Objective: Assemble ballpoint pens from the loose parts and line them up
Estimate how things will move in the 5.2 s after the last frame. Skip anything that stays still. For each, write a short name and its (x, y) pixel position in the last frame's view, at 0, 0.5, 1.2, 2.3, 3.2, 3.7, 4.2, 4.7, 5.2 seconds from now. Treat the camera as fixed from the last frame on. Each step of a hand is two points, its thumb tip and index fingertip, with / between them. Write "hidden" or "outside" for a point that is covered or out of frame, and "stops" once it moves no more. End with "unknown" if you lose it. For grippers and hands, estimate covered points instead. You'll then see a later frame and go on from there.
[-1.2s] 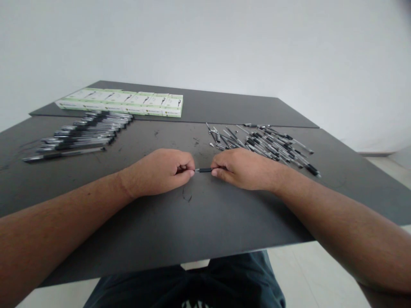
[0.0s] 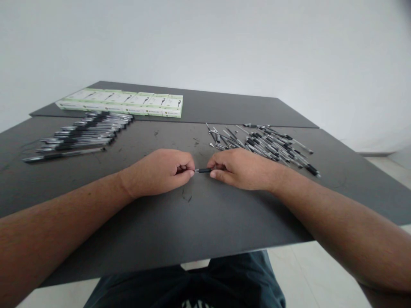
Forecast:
clear ballpoint pen with black grip: (206, 170) (207, 170) (207, 171) (206, 170) (205, 169) (222, 129) (221, 130) (216, 138) (213, 147)
left hand: (189, 173)/(189, 175) (189, 173)/(188, 175) (190, 173)/(189, 175) (189, 173)/(188, 175) (191, 171)/(189, 168) (204, 147)/(203, 147) (205, 146)/(205, 148) (185, 155)/(185, 157) (194, 140)/(189, 139)
right hand: (213, 174)/(212, 174) (214, 174)/(214, 175) (214, 174)/(214, 175) (213, 173)/(213, 175) (213, 170)/(211, 173) (228, 134)/(224, 138) (227, 135)/(223, 138) (223, 143)/(220, 146) (220, 151)/(218, 152)

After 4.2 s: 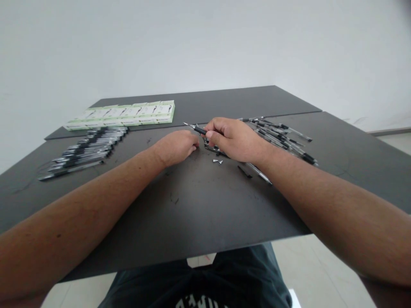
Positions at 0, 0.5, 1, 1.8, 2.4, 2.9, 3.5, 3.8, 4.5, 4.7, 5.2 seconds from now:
clear ballpoint pen with black grip: (202, 131) (198, 140) (198, 149) (196, 154) (196, 157) (196, 156) (198, 159) stops
small silver pen tip: hidden hidden (175, 145) (185, 153) (187, 157) (188, 156) (190, 159) stops
left hand: (195, 148)/(196, 149) (174, 160)/(176, 161) (176, 145)/(173, 144) (185, 153)/(182, 152) (185, 159)/(184, 156) (187, 159)/(185, 159) (187, 161)/(186, 161) stops
right hand: (208, 135)/(206, 139) (204, 144)/(205, 147) (204, 152)/(204, 153) (202, 157)/(201, 156) (202, 159)/(201, 162) (202, 159)/(201, 158) (202, 163)/(205, 161) (203, 163)/(204, 162) (202, 162)/(206, 164) stops

